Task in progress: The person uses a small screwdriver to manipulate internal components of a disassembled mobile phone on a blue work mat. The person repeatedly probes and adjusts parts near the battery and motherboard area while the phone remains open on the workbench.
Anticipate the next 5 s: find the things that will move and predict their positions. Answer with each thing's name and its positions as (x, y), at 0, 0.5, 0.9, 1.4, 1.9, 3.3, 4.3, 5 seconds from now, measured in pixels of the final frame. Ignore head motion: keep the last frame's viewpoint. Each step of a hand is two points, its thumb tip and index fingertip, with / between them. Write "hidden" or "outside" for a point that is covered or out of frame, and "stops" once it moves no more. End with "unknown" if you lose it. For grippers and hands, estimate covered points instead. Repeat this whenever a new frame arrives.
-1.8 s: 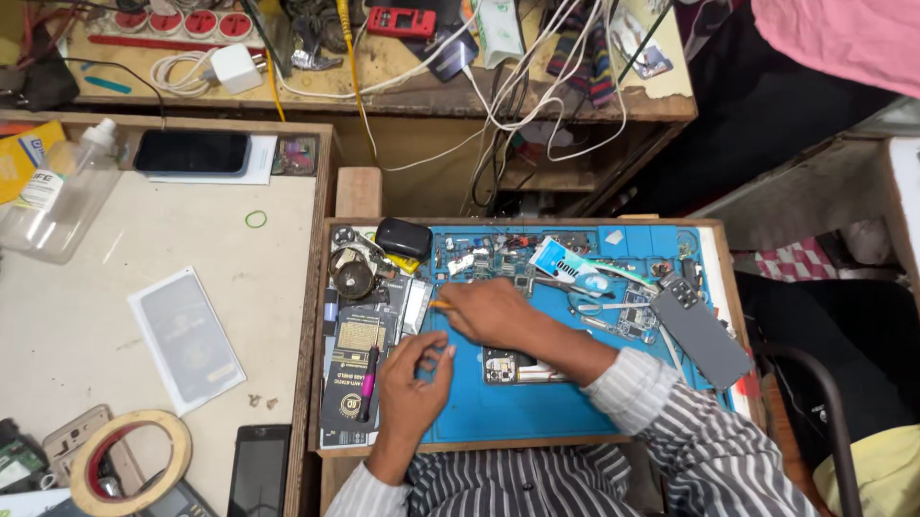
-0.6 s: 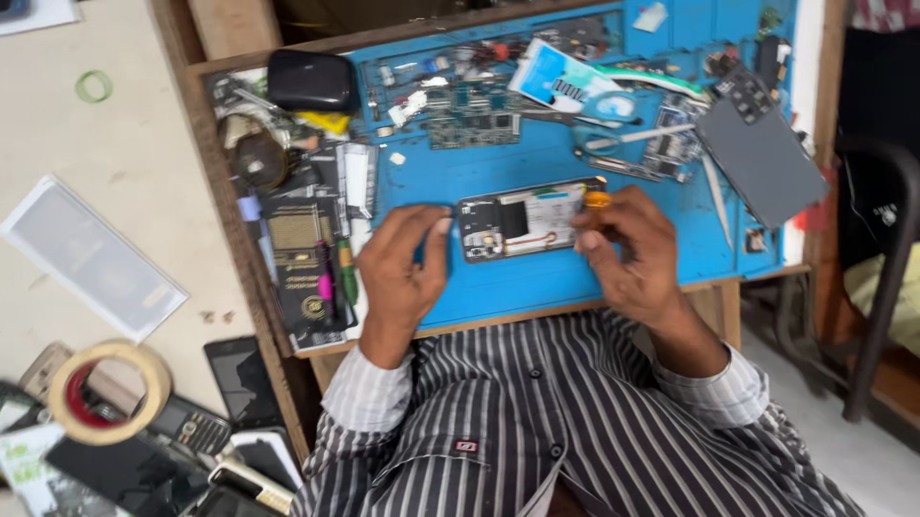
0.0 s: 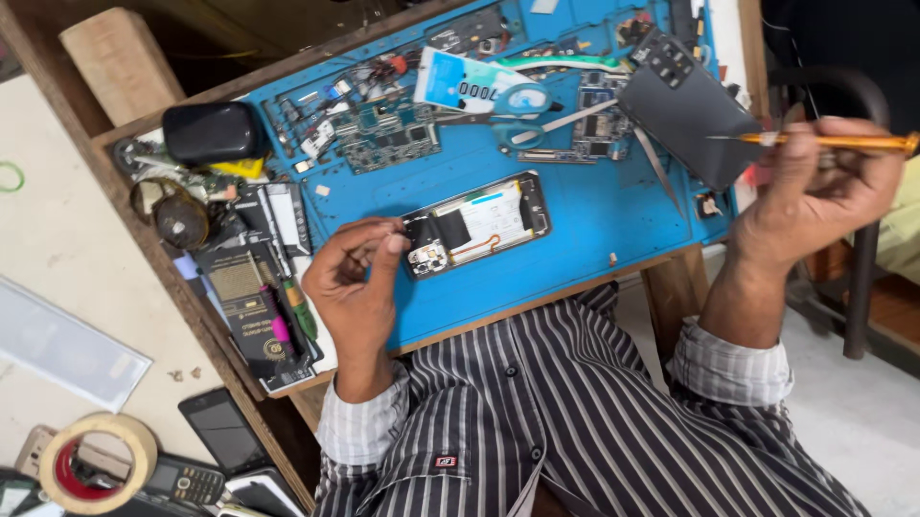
orange precision screwdriver: (827, 141) (578, 137) (596, 153) (531, 180) (530, 166) (543, 175) (522, 177) (611, 188)
left hand: (398, 228)/(389, 217) (424, 224)/(421, 212) (452, 228)/(454, 214) (455, 204)/(461, 185) (455, 197)/(457, 185) (468, 200)/(461, 185) (467, 201)/(465, 185) (522, 274)/(503, 204)
right hand: (796, 133)/(818, 132) (565, 142)/(582, 124) (588, 159)/(603, 145) (541, 191)/(552, 179) (523, 181)/(530, 160) (527, 187)/(611, 152) (505, 190)/(567, 170) (581, 194)/(659, 177)

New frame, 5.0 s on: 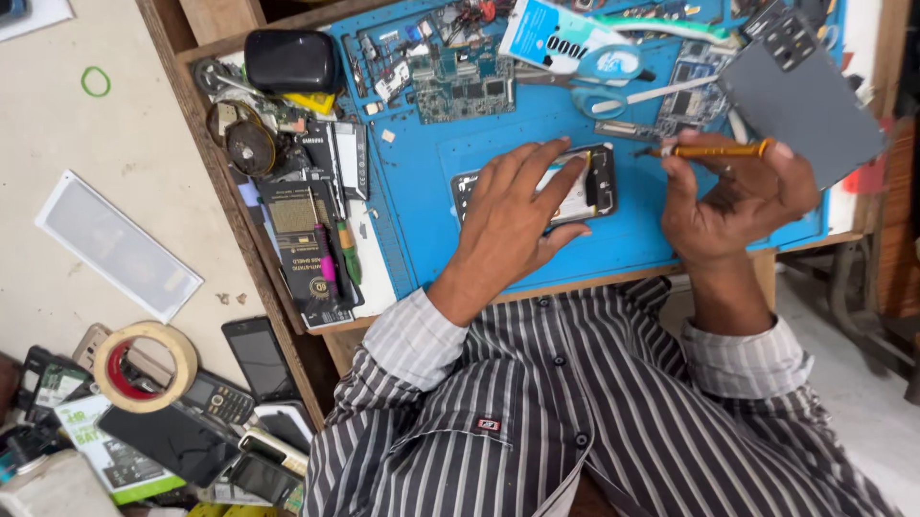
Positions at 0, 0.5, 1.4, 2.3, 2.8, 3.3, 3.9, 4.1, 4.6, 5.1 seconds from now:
orange precision screwdriver: (707, 151) (688, 136) (665, 136) (648, 140) (650, 134) (647, 106) (375, 114) (385, 118) (498, 72) (498, 97)
left hand: (584, 235)/(581, 156) (587, 230)/(587, 166) (586, 235)/(586, 183) (582, 235)/(583, 196) (582, 234)/(581, 194) (573, 238)/(580, 215) (454, 255)/(438, 261) (451, 251)/(434, 254) (449, 191)/(422, 155) (440, 183)/(434, 166)
right hand: (669, 156)/(772, 142) (657, 144)/(743, 123) (609, 158)/(672, 121) (611, 159)/(673, 121) (606, 153)/(660, 116) (598, 124)/(670, 90) (375, 137)/(375, 85) (385, 139)/(386, 86) (482, 98)/(531, 18) (477, 114)/(530, 47)

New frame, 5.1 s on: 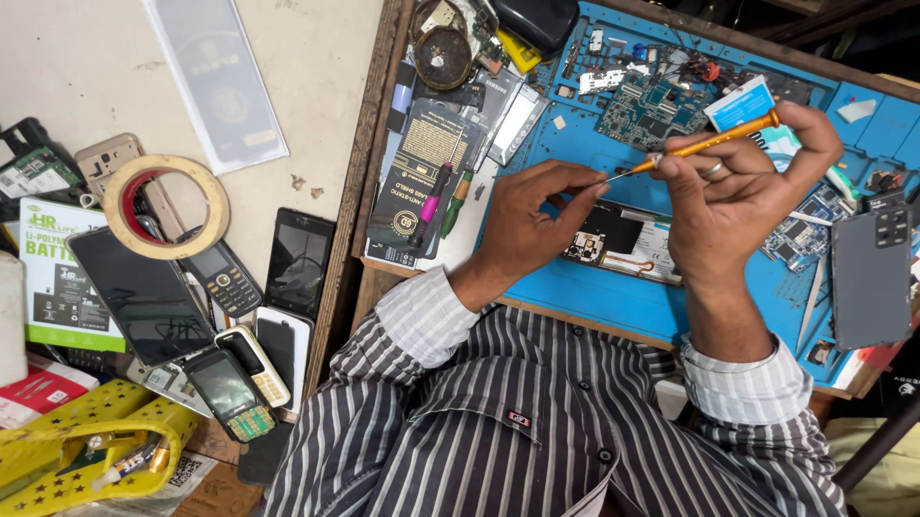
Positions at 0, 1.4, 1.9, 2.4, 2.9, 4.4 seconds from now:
orange precision screwdriver: (701, 145) (760, 173) (698, 174) (693, 172) (694, 175) (814, 283)
left hand: (603, 189)/(605, 173) (606, 196)/(607, 183) (608, 198)/(607, 185) (606, 196)/(609, 185) (605, 198)/(609, 186) (607, 209)/(606, 197)
right hand: (667, 149)/(765, 120) (717, 173)/(828, 163) (663, 183)/(757, 159) (659, 181)/(751, 158) (660, 182)/(750, 162) (776, 273)/(879, 296)

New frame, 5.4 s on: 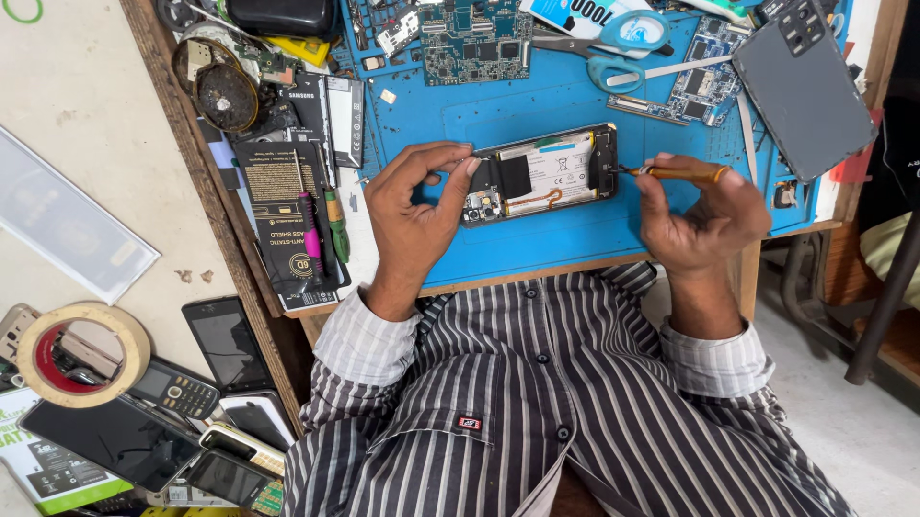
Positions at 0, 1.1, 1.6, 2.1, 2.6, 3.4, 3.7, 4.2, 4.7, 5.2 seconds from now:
orange precision screwdriver: (678, 172) (673, 164) (661, 130) (668, 117) (577, 93) (542, 118) (546, 119) (653, 128) (696, 200) (678, 189)
left hand: (473, 162)/(465, 149) (480, 164)/(471, 154) (466, 124)/(461, 107) (463, 104)/(454, 91) (491, 137)/(480, 120) (485, 141)/(481, 124) (495, 135)/(494, 116) (526, 194)/(504, 132) (535, 228)/(514, 147) (530, 219)/(506, 142)
right hand: (640, 177)/(726, 173) (622, 185)/(715, 163) (624, 142)/(703, 117) (628, 135)/(715, 108) (551, 110)/(649, 65) (513, 132)/(592, 98) (518, 135)/(594, 100) (612, 143)/(694, 117) (659, 199)/(750, 209) (640, 195)/(728, 192)

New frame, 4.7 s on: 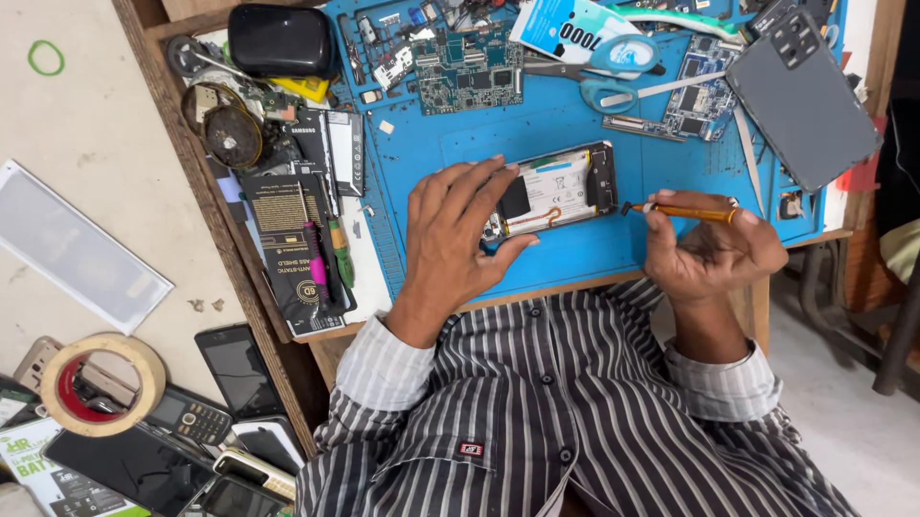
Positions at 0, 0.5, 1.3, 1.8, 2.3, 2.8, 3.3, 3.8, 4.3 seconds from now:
orange precision screwdriver: (687, 211) (671, 201) (674, 197) (672, 203) (646, 226) (642, 218) (635, 227) (631, 226) (646, 215)
left hand: (537, 244)/(511, 171) (532, 236)/(505, 167) (532, 244)/(507, 184) (534, 248)/(509, 189) (532, 248)/(509, 180) (518, 254)/(502, 176) (495, 259)/(457, 187) (476, 259)/(450, 185) (473, 259)/(453, 183)
right hand: (654, 212)/(738, 217) (636, 209)/(718, 201) (637, 205)/(726, 187) (635, 206)/(725, 191) (614, 231)/(678, 221) (601, 235)/(668, 212) (607, 228)/(696, 200) (609, 232)/(668, 223) (616, 225)/(684, 214)

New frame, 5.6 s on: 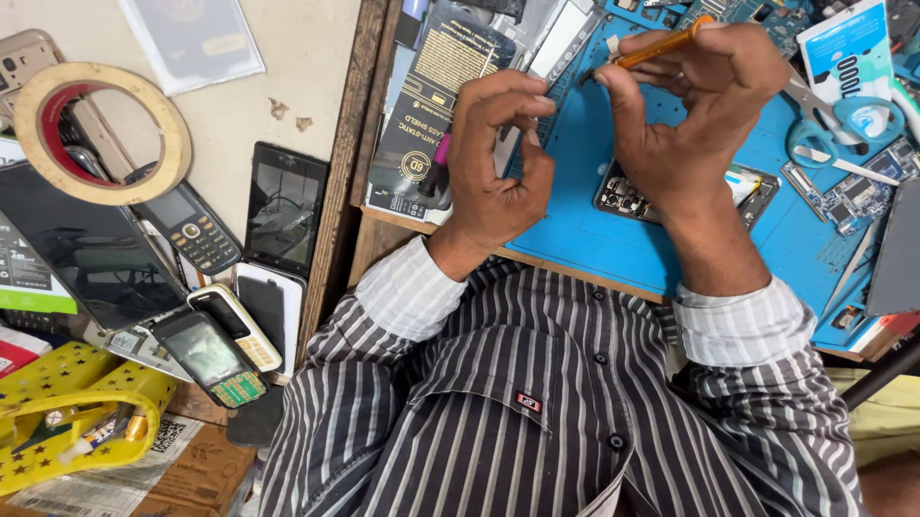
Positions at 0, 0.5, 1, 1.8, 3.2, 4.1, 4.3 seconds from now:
orange precision screwdriver: (651, 50) (685, 49) (756, 162) (722, 169) (835, 276) (805, 263) (805, 265)
left hand: (524, 137)/(538, 100) (551, 136)/(565, 99) (621, 179)/(617, 137) (610, 163)/(614, 150) (631, 222)/(667, 134) (626, 222)/(664, 135) (622, 221)/(664, 139)
right hand: (610, 65)/(708, 36) (640, 59)/(748, 29) (705, 153)/(829, 172) (679, 163)/(787, 176) (795, 264)/(885, 301) (766, 255)/(850, 285) (749, 259)/(844, 287)

